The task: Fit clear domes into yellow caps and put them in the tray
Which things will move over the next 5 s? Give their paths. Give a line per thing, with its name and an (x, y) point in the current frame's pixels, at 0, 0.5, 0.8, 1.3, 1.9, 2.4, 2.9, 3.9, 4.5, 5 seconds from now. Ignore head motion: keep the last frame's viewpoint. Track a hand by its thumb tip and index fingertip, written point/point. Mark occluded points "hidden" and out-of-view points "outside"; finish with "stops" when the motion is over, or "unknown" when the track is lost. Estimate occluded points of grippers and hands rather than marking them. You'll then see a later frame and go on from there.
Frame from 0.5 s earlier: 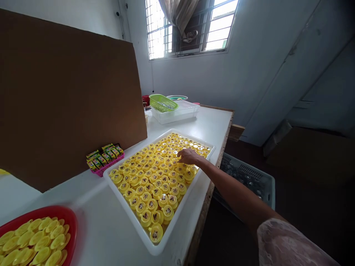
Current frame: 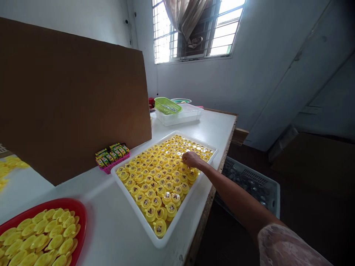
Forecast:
right hand: (183, 161)/(183, 162) (144, 212)/(138, 209) outside outside outside outside outside outside outside outside

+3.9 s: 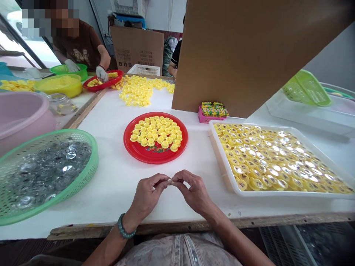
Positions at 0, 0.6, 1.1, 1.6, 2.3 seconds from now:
clear dome: (170, 182) (181, 168) (190, 163) (191, 164) (182, 177)
left hand: (169, 182)/(171, 182) (181, 165)/(179, 168) (174, 148)/(171, 146) (169, 148)/(166, 145) (177, 184)/(178, 180)
right hand: (175, 182)/(173, 184) (180, 171)/(178, 164) (188, 166)/(188, 157) (188, 168)/(188, 164) (183, 181)/(178, 174)

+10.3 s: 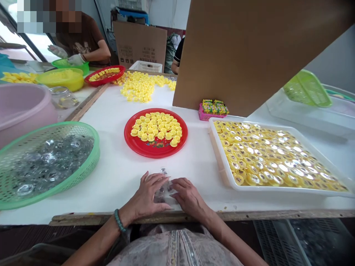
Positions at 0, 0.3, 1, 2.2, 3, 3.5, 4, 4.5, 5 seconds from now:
yellow cap: hidden hidden (178, 153) (183, 166) (183, 166) (183, 166) (183, 166) (187, 173) (186, 174)
clear dome: hidden hidden (186, 188) (191, 180) (191, 178) (189, 180) (193, 181) (198, 179) (194, 175)
left hand: (170, 208)/(171, 179) (169, 168)/(170, 160) (181, 154)/(183, 149) (192, 180)/(191, 178) (191, 179)/(190, 178) (191, 182)/(190, 184) (189, 175)/(189, 175) (188, 178)/(187, 170) (181, 175)/(188, 172)
right hand: (175, 193)/(169, 188) (174, 193)/(170, 192) (186, 191)/(183, 184) (195, 181)/(194, 180) (195, 179)/(195, 176) (193, 187)/(189, 176) (193, 185)/(191, 177) (197, 182)/(197, 174) (195, 181)/(194, 173)

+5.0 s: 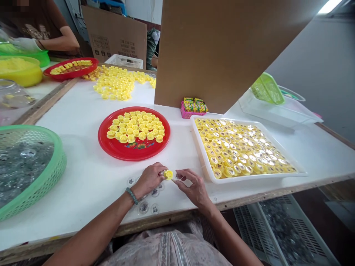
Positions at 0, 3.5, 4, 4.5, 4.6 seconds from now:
right hand: (177, 181)/(175, 173) (232, 125)/(229, 122) (164, 191)/(160, 193) (165, 178)/(164, 181) (164, 177)/(165, 179)

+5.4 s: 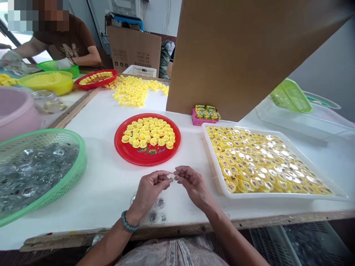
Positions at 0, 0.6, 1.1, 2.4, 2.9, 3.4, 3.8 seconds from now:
clear dome: (172, 177) (173, 175) (177, 173) (183, 175) (188, 179) (181, 177) (178, 179)
yellow cap: hidden hidden hidden (164, 150) (174, 172) (175, 179) (176, 180)
left hand: (172, 180)/(171, 174) (173, 173)/(173, 172) (178, 171)/(176, 172) (164, 151)/(164, 147) (181, 172)/(174, 172) (173, 174)/(176, 176) (174, 175)/(176, 177)
right hand: (177, 178)/(175, 172) (174, 180)/(172, 170) (179, 178)/(178, 167) (180, 179)/(180, 170) (186, 185)/(185, 174) (182, 182)/(178, 174) (179, 181)/(175, 178)

